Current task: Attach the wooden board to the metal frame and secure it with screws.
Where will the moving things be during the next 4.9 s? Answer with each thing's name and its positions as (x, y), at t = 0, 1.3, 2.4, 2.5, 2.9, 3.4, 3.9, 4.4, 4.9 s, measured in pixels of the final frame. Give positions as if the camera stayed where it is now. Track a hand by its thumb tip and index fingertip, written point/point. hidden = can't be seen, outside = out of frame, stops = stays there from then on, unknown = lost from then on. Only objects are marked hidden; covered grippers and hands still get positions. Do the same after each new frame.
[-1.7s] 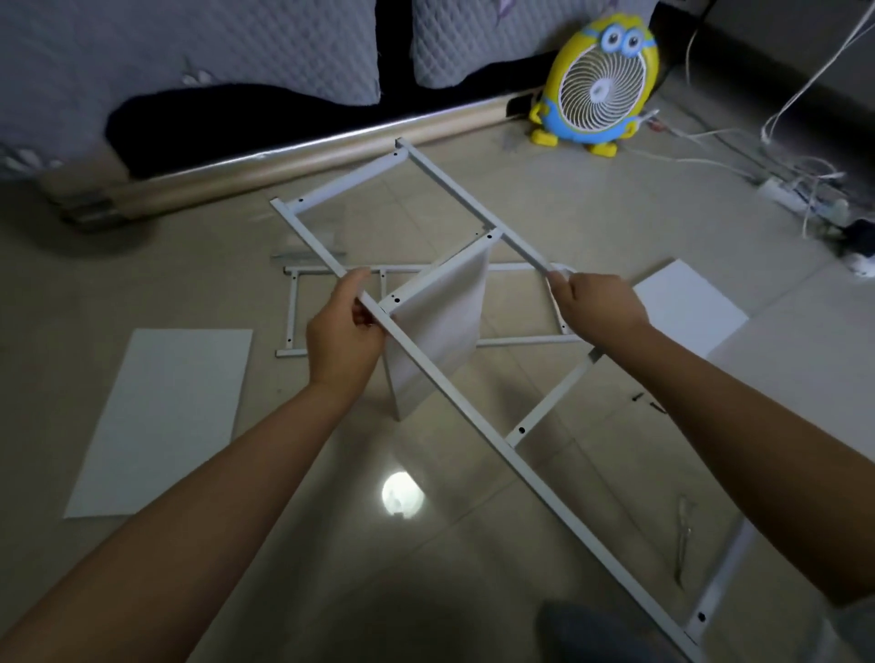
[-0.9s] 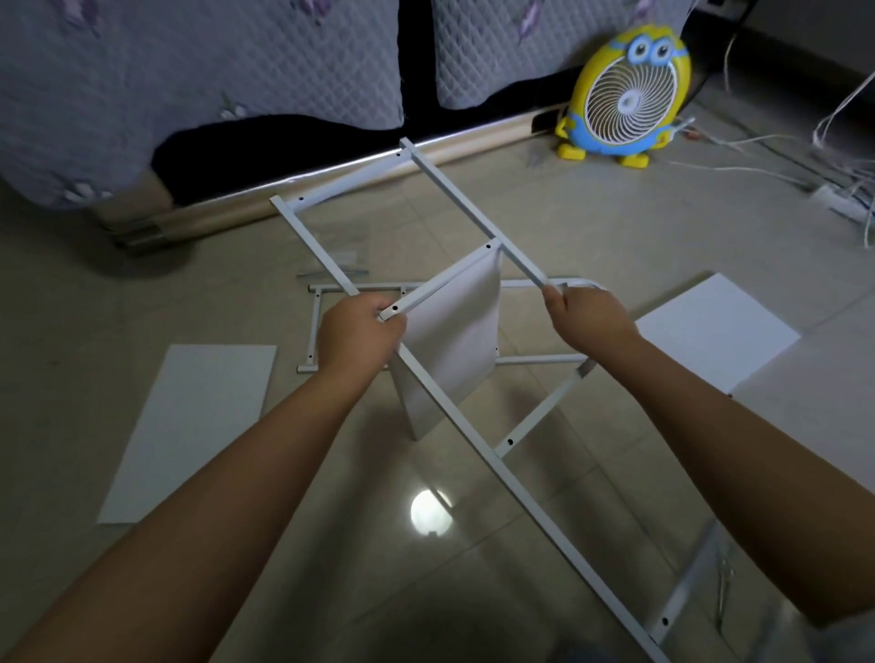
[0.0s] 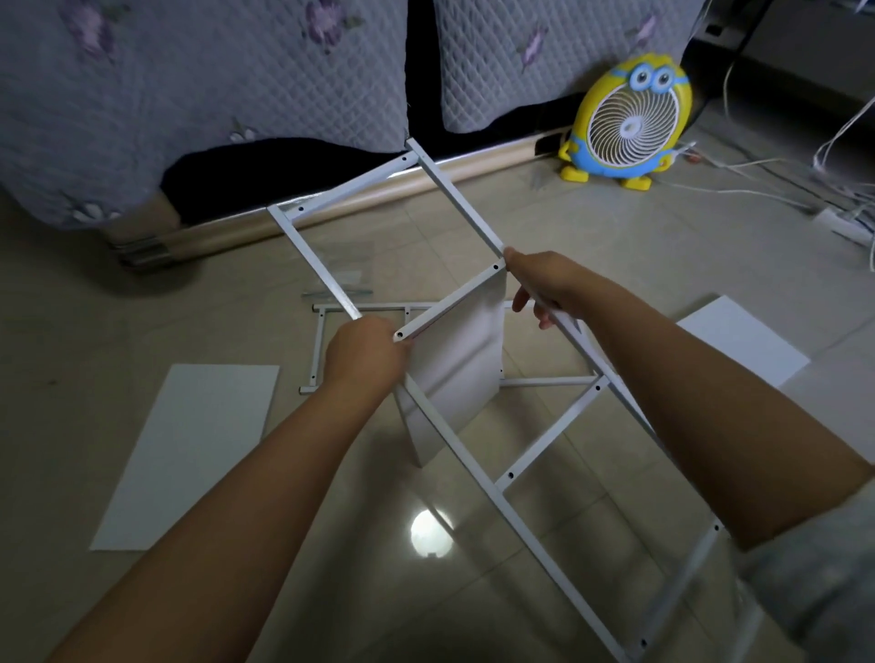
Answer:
white metal ladder frame: (499, 362) (515, 362) (516, 392) (518, 404) (514, 425) (513, 457) (504, 455) (510, 412) (511, 412)
white wooden board: (455, 362) (456, 371) (469, 385) (472, 390) (478, 400) (488, 425) (486, 430) (485, 387) (486, 380)
left hand: (404, 333)/(396, 353) (405, 324)/(407, 356) (410, 341)/(402, 347) (421, 349)/(409, 354) (423, 355)/(401, 357) (422, 358)/(412, 362) (427, 361)/(409, 356) (419, 329)/(412, 322) (423, 319)/(414, 313)
right hand: (501, 247)/(509, 282) (510, 263)/(514, 285) (546, 293)/(545, 316) (554, 302)/(549, 325) (572, 326)/(567, 350) (592, 362)/(594, 395) (594, 364)/(595, 393) (579, 321)/(578, 344) (579, 320)/(580, 343)

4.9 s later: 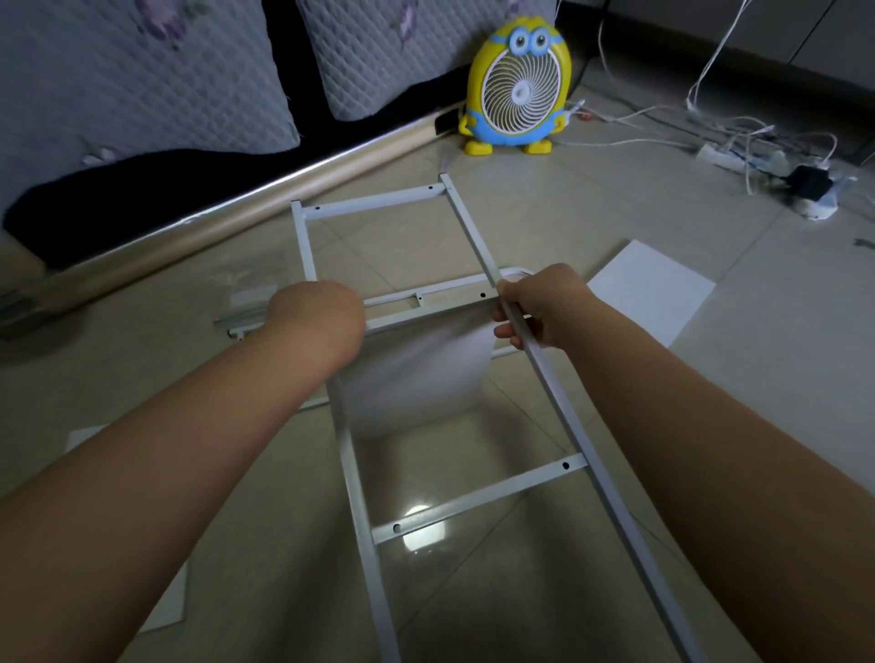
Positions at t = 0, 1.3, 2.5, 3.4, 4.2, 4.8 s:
white metal ladder frame: (448, 396) (440, 397) (433, 402) (422, 400) (433, 411) (453, 410)
white wooden board: (417, 369) (432, 370) (433, 373) (436, 369) (437, 375) (425, 375)
black screw: hidden hidden hidden (625, 388) (563, 262) (504, 298)
left hand: (336, 320)/(327, 316) (439, 308)/(422, 296) (443, 315)/(413, 301) (436, 312)/(403, 298) (443, 316)/(414, 304) (452, 315)/(423, 305)
right hand: (496, 288)/(501, 311) (500, 291)/(500, 315) (502, 283)/(487, 321) (603, 421)/(608, 393) (567, 280)/(559, 263) (507, 281)/(498, 276)

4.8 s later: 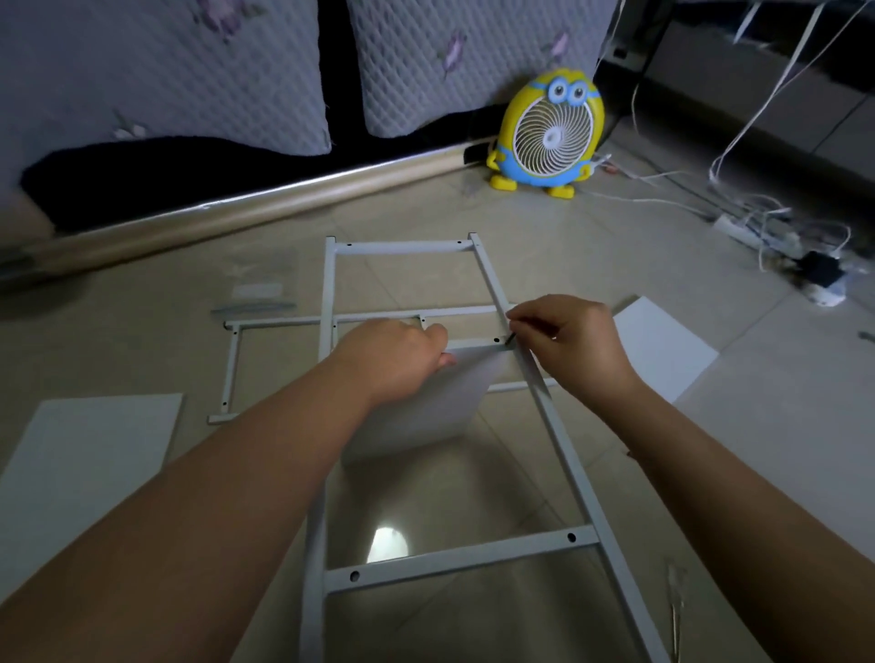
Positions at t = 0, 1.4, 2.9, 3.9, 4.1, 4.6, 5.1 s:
white metal ladder frame: (440, 444) (415, 429) (428, 429) (439, 424) (439, 428) (439, 409) (412, 443)
white wooden board: (417, 403) (423, 403) (436, 399) (431, 397) (428, 397) (419, 390) (419, 408)
left hand: (454, 346)/(426, 330) (433, 340)/(399, 327) (439, 337)/(412, 323) (433, 336)/(415, 326) (436, 336)/(414, 326) (437, 327)/(415, 318) (441, 349)/(422, 336)
right hand: (515, 322)/(507, 315) (492, 360)/(505, 368) (507, 367)/(511, 363) (506, 357)/(491, 350) (503, 362)/(481, 350) (508, 354)/(500, 347) (510, 396)/(514, 394)

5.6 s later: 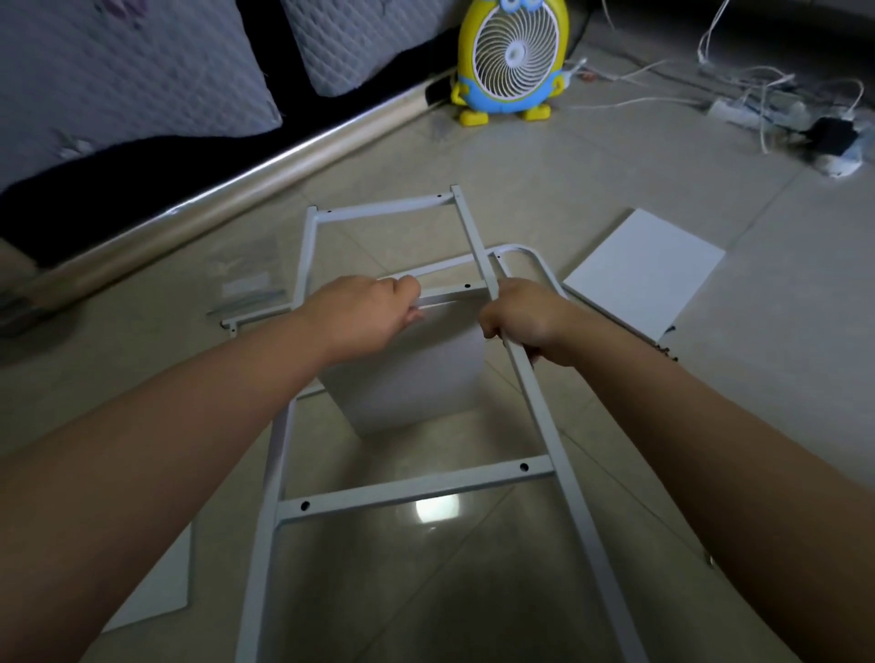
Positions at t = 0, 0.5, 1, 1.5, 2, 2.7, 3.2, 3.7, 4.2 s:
white metal ladder frame: (405, 385) (405, 400) (405, 405) (412, 403) (412, 405) (412, 407) (413, 408) (411, 407) (414, 417)
left hand: (424, 300)/(400, 284) (422, 305)/(400, 287) (423, 304)/(402, 287) (423, 304)/(402, 294) (424, 307)/(409, 299) (420, 310)/(406, 311) (421, 314)/(407, 314) (417, 314)/(411, 307) (421, 319)/(410, 319)
right hand: (488, 325)/(495, 318) (485, 338)/(491, 335) (544, 271)/(548, 278) (484, 274)/(462, 267) (470, 275)/(467, 274) (460, 289)/(468, 292) (467, 285)/(473, 294) (463, 286)/(470, 291) (450, 296)/(495, 290)

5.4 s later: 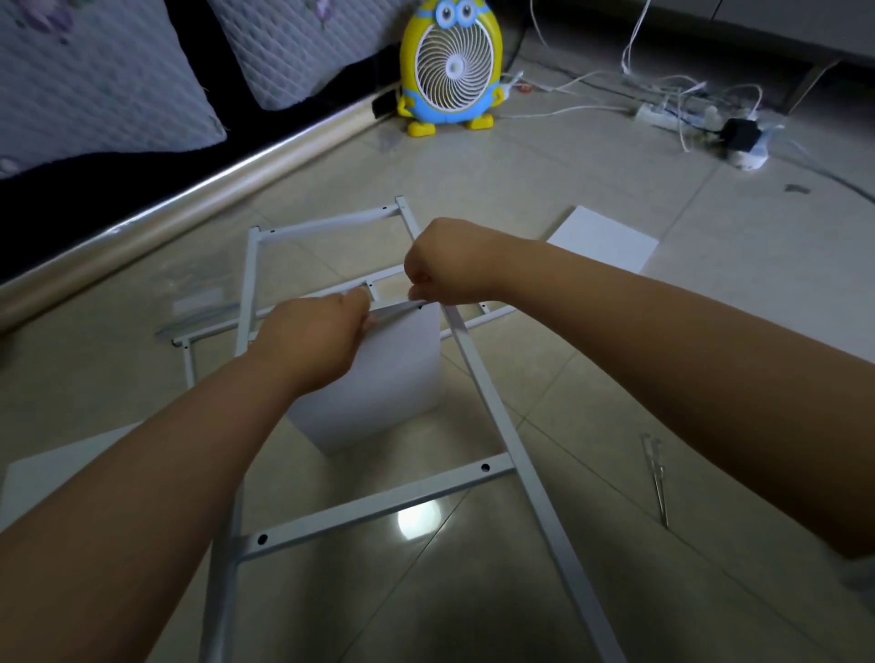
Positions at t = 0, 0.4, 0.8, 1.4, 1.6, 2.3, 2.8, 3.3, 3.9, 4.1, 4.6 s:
white wooden board: (372, 380) (370, 379) (366, 376) (371, 376) (370, 376) (367, 377) (365, 375) (369, 375) (366, 364) (367, 364) (358, 364)
black screw: (420, 305) (418, 296) (417, 287) (419, 284) (416, 284) (407, 286) (404, 282) (407, 285) (408, 290) stops
left hand: (377, 307)/(356, 302) (376, 306)/(356, 302) (374, 298)/(354, 310) (375, 294)/(350, 292) (372, 297)/(347, 293) (340, 308)/(341, 292) (368, 315)/(373, 295) (367, 312)/(367, 301) (372, 313)/(382, 287) (375, 315)/(372, 298) (330, 316)/(301, 306)
right hand: (403, 284)/(440, 285) (404, 276)/(429, 282) (405, 257)/(410, 263) (410, 260)/(411, 267) (403, 260)/(404, 266) (404, 258)/(404, 266) (400, 258)/(399, 264) (408, 264)/(409, 272) (402, 266)/(402, 274) (406, 264)/(404, 272) (409, 268)/(406, 279)

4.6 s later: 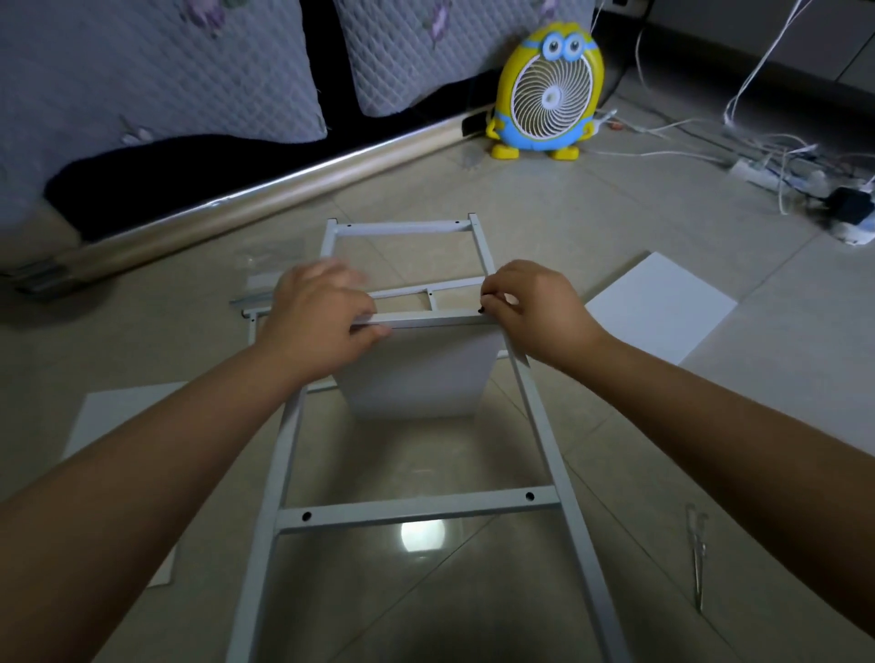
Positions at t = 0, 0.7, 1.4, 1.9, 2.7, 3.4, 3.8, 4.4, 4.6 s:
white metal ladder frame: (413, 407) (419, 408) (446, 417) (463, 392) (471, 370) (478, 361) (478, 367) stops
white wooden board: (416, 369) (419, 385) (460, 387) (474, 367) (477, 351) stops
black screw: (483, 310) (485, 318) (507, 333) (528, 303) (541, 293) (553, 286) (554, 294) stops
left hand: (400, 318)/(373, 303) (332, 327)/(335, 341) (400, 371)/(392, 356) (418, 350)/(409, 331) (419, 306)/(416, 301) (415, 314)/(414, 302) (434, 319)/(414, 298) (435, 286)/(429, 275) (423, 284)/(422, 283)
right hand: (484, 286)/(478, 296) (495, 295)/(489, 304) (515, 311)/(510, 319) (540, 284)/(538, 280) (552, 279)/(548, 274) (566, 271)/(560, 268) (573, 276)/(564, 279) (570, 278)/(562, 280) (565, 269)/(559, 276)

